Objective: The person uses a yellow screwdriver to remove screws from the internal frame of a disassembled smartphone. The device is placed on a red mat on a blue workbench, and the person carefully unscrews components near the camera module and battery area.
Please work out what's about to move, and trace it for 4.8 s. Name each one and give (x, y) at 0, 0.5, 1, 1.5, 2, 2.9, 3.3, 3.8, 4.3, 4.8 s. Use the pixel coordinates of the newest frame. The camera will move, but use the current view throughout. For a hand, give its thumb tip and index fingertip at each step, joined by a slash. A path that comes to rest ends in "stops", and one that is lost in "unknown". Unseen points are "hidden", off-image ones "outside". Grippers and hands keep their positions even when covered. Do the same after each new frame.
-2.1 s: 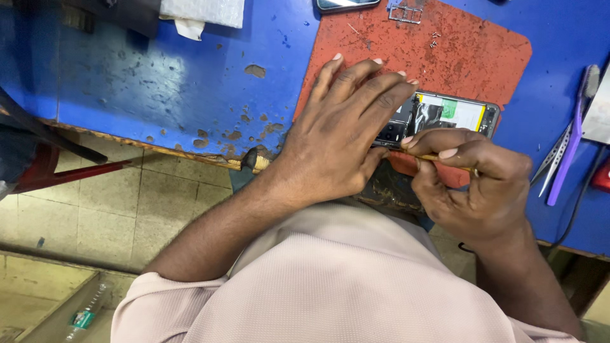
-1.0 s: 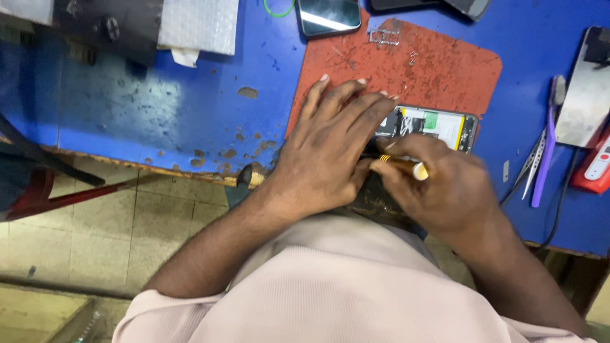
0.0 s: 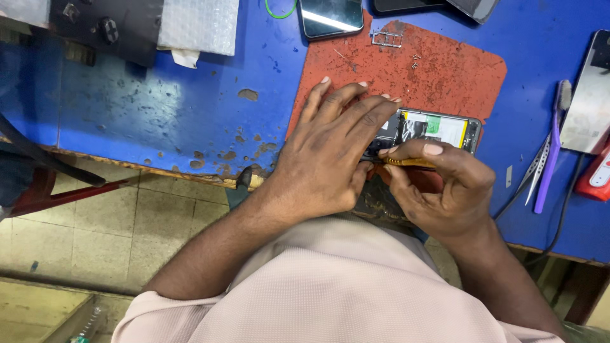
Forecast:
yellow screwdriver: (412, 162) (407, 163) (408, 167) (525, 58) (503, 57) (447, 138) (435, 139) (424, 108) (422, 102) (424, 97)
left hand: (355, 164)/(389, 104) (362, 163)/(389, 102) (362, 162)/(389, 101) (372, 164)/(390, 96) (374, 142)/(375, 96) (377, 142)/(369, 131) (374, 140)/(368, 129) (351, 138)/(368, 88) (347, 138)/(366, 89) (360, 137)/(368, 81)
right hand: (390, 166)/(428, 145) (388, 169)/(411, 161) (388, 176)/(407, 166) (486, 77)/(538, 51) (478, 69)/(532, 47) (421, 140)/(476, 133) (410, 141)/(465, 125) (407, 108)/(439, 86) (393, 107)/(430, 82) (393, 103)/(420, 83)

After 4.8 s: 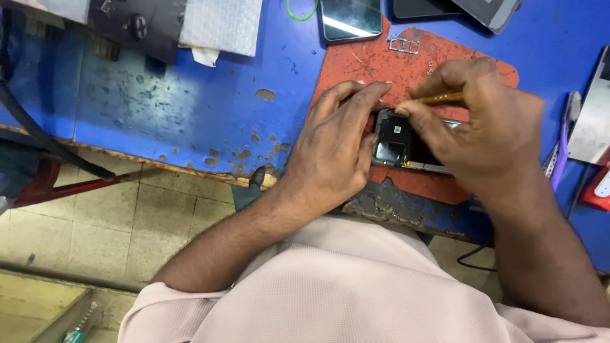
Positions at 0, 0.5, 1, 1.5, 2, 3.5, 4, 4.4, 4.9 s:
yellow screwdriver: (437, 99) (433, 100) (429, 101) (430, 98) (496, 48) (474, 111) (454, 123) (460, 110) (466, 106)
left hand: (370, 137)/(382, 82) (370, 136)/(384, 78) (370, 135)/(383, 77) (369, 134)/(383, 77) (378, 134)/(385, 78) (387, 152)/(401, 99) (388, 152)/(400, 99) (388, 157)/(400, 106) (388, 156)/(400, 101)
right hand: (405, 104)/(434, 85) (406, 106)/(436, 89) (405, 106)/(428, 86) (405, 103)/(432, 78) (482, 63)/(521, 42) (449, 113)/(496, 105) (431, 117)/(466, 108) (440, 113)/(479, 91) (444, 112)/(487, 93)

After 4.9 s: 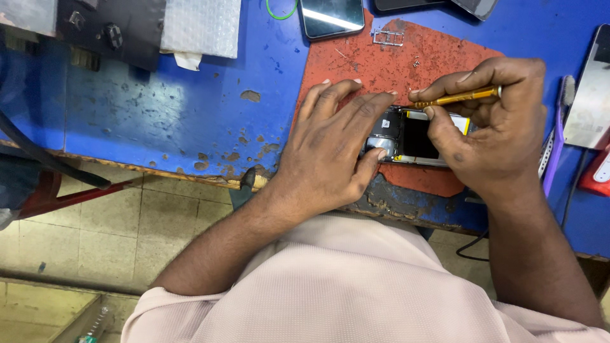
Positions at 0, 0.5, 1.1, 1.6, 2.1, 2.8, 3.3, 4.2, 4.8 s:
yellow screwdriver: (455, 98) (442, 108) (434, 104) (435, 107) (499, 44) (492, 77) (454, 118) (415, 138) (411, 131)
left hand: (379, 153)/(388, 96) (379, 155)/(390, 87) (377, 158)/(387, 74) (377, 159)/(389, 74) (384, 162)/(391, 75) (379, 135)/(377, 89) (376, 133)/(369, 123) (367, 155)/(388, 85) (361, 152)/(388, 78)
right hand: (434, 104)/(474, 84) (413, 107)/(442, 90) (410, 108)/(439, 84) (410, 109)/(437, 84) (477, 59)/(523, 34) (466, 88)/(523, 69) (429, 122)/(482, 107) (396, 136)/(431, 122) (384, 140)/(406, 122)

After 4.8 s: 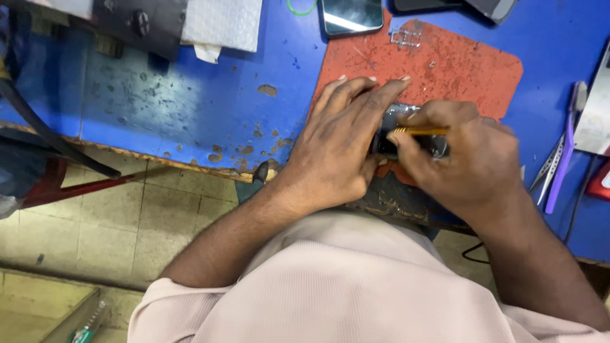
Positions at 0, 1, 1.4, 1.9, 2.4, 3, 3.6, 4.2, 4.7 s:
yellow screwdriver: (422, 131) (423, 132) (493, 54) (514, 84) (470, 119) (460, 129) (463, 129) (454, 127) (451, 129)
left hand: (370, 151)/(403, 78) (374, 153)/(401, 75) (391, 153)/(400, 81) (393, 138)/(394, 94) (392, 134)/(383, 125) (387, 134)/(381, 125) (391, 160)/(403, 104) stops
right hand: (394, 139)/(418, 122) (399, 132)/(427, 109) (479, 62)/(520, 44) (485, 94)/(543, 75) (443, 121)/(499, 105) (434, 129)/(491, 113) (444, 126)/(485, 113) (428, 129)/(471, 110) (431, 129)/(461, 113)

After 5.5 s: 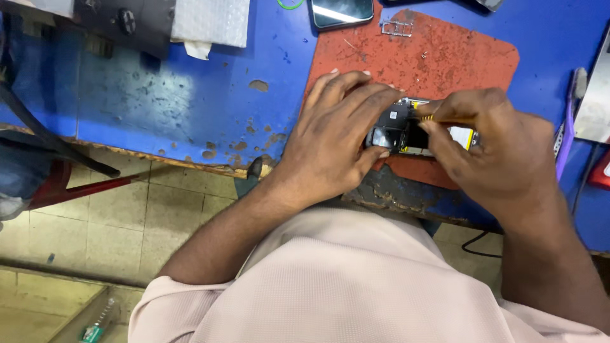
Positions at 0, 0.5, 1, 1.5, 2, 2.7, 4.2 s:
yellow screwdriver: (444, 118) (489, 52) (512, 60) (464, 105) (460, 116) (433, 120) (418, 116)
left hand: (383, 152)/(394, 93) (391, 149)/(394, 86) (385, 134)/(387, 84) (381, 125)/(376, 114) (383, 127)/(376, 117) (355, 134)/(382, 95) (346, 125)/(362, 79)
right hand: (423, 122)/(450, 102) (472, 62)/(510, 42) (479, 71)/(537, 50) (442, 119)/(498, 98) (433, 116)/(484, 108) (415, 120)/(454, 101) (393, 110)/(420, 94)

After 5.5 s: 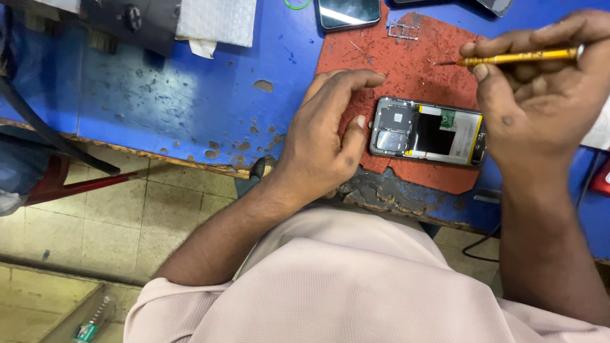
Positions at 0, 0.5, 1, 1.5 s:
yellow screwdriver: (515, 57) (469, 119) (463, 125) (442, 141)
left hand: (357, 119)/(375, 79) (387, 132)/(382, 114) (386, 132)/(380, 121) (360, 131)/(383, 108)
right hand: (492, 70)/(537, 55) (443, 124)/(493, 113) (436, 127)/(495, 114) (422, 143)/(458, 123)

